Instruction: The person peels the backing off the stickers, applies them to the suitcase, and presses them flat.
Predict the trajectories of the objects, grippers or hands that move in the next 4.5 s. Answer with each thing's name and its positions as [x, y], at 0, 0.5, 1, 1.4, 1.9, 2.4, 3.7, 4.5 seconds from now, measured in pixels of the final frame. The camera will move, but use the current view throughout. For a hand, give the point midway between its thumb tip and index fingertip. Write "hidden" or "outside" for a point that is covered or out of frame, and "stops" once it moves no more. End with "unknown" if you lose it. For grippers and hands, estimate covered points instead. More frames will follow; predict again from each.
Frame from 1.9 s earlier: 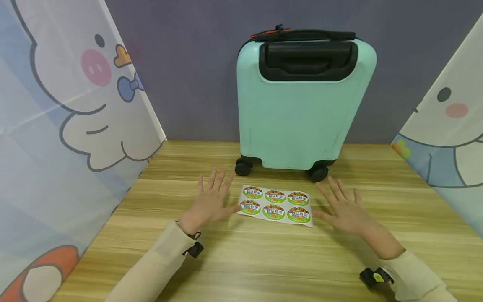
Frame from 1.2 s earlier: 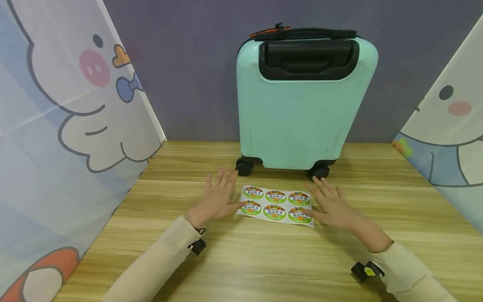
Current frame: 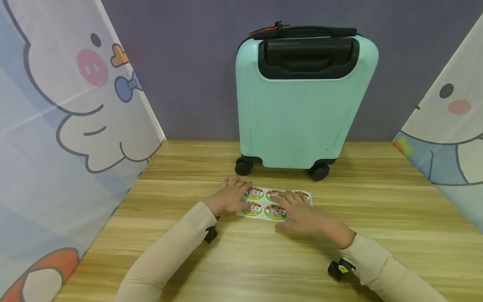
white sticker backing sheet: [275, 205] [277, 206] [283, 215] [288, 216] [292, 210] [295, 207] [295, 204] [295, 202]
colorful oval fruit sticker: [254, 193] [253, 197] [259, 203] [263, 202] [267, 198] [268, 196] hidden [267, 197]
left hand: [251, 196] [249, 198] [252, 197] [255, 193] [260, 188] stops
right hand: [274, 215] [268, 218] [265, 212] [263, 208] [263, 200] [264, 198] [267, 201] [269, 196]

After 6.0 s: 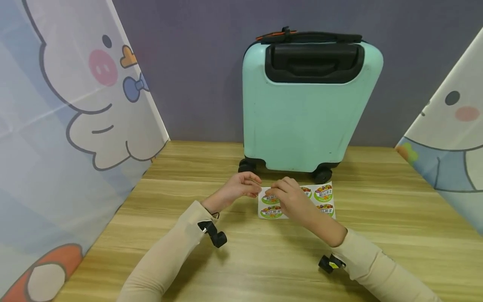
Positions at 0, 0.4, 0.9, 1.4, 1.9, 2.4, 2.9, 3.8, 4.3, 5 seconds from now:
white sticker backing sheet: [297, 203] [298, 199] [296, 197] [299, 195] [297, 196] [295, 201] [297, 211] [296, 215] stops
colorful oval fruit sticker: [270, 198] [273, 196] [274, 195] [278, 195] [278, 194] [283, 195] stops
left hand: [261, 188] [264, 186] [263, 186] [266, 186] [263, 184] [261, 184] [261, 190] [259, 198] [267, 192] [274, 193]
right hand: [274, 196] [277, 194] [278, 196] [282, 195] [282, 195] [286, 192] [288, 190] stops

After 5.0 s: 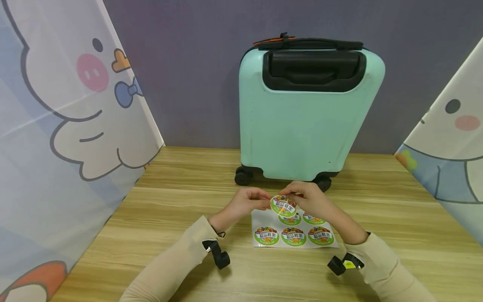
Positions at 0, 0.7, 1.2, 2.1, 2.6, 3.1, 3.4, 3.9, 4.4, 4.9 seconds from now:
colorful oval fruit sticker: [283, 206] [279, 202] [277, 194] [274, 180] [272, 173] [270, 165] [269, 163] [269, 156] [268, 149] [268, 143]
left hand: [271, 203] [268, 201] [266, 192] [262, 179] [259, 173] [256, 165] [256, 162] [255, 156] [255, 149] [254, 143]
right hand: [285, 199] [283, 195] [282, 188] [279, 174] [277, 166] [274, 158] [273, 155] [274, 149] [273, 141] [272, 134]

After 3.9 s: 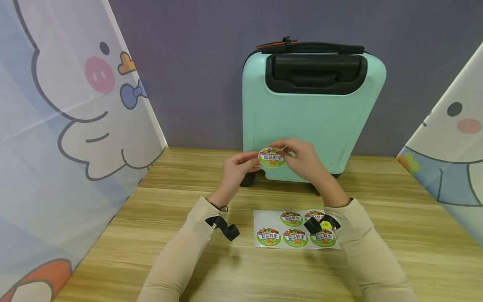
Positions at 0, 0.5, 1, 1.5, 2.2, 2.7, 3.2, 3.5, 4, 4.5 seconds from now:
colorful oval fruit sticker: [272, 157] [270, 150] [271, 145] [270, 138] [269, 127] [269, 120] [270, 117] stops
left hand: [258, 157] [257, 150] [257, 144] [257, 140] [258, 132] [259, 126] stops
right hand: [276, 150] [276, 142] [275, 135] [274, 130] [273, 120] [273, 117] [275, 115] [273, 116] [278, 113] [279, 113]

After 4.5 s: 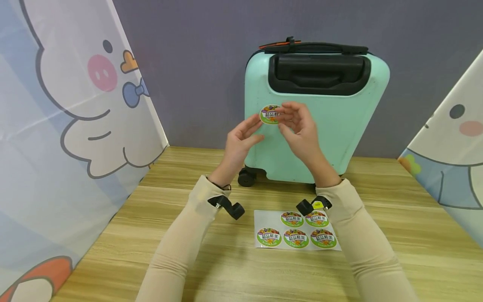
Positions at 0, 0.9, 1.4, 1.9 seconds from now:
left hand: [261, 123] [256, 120] [265, 111] [262, 100]
right hand: [282, 113] [284, 112] [286, 111] [291, 103]

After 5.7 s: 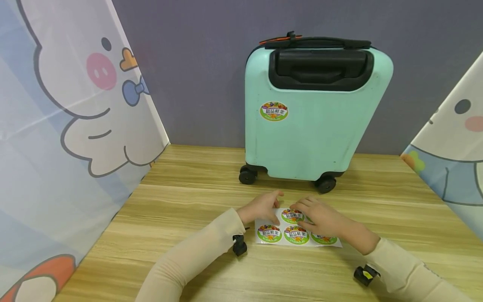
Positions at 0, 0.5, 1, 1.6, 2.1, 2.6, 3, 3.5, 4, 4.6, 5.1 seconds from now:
left hand: [284, 213] [283, 212] [281, 209] [281, 205] [282, 199] [282, 201] [280, 201] stops
right hand: [296, 220] [293, 222] [292, 220] [288, 214] [288, 210] [287, 214] [288, 215] [290, 215] [292, 212] [294, 210] [297, 210]

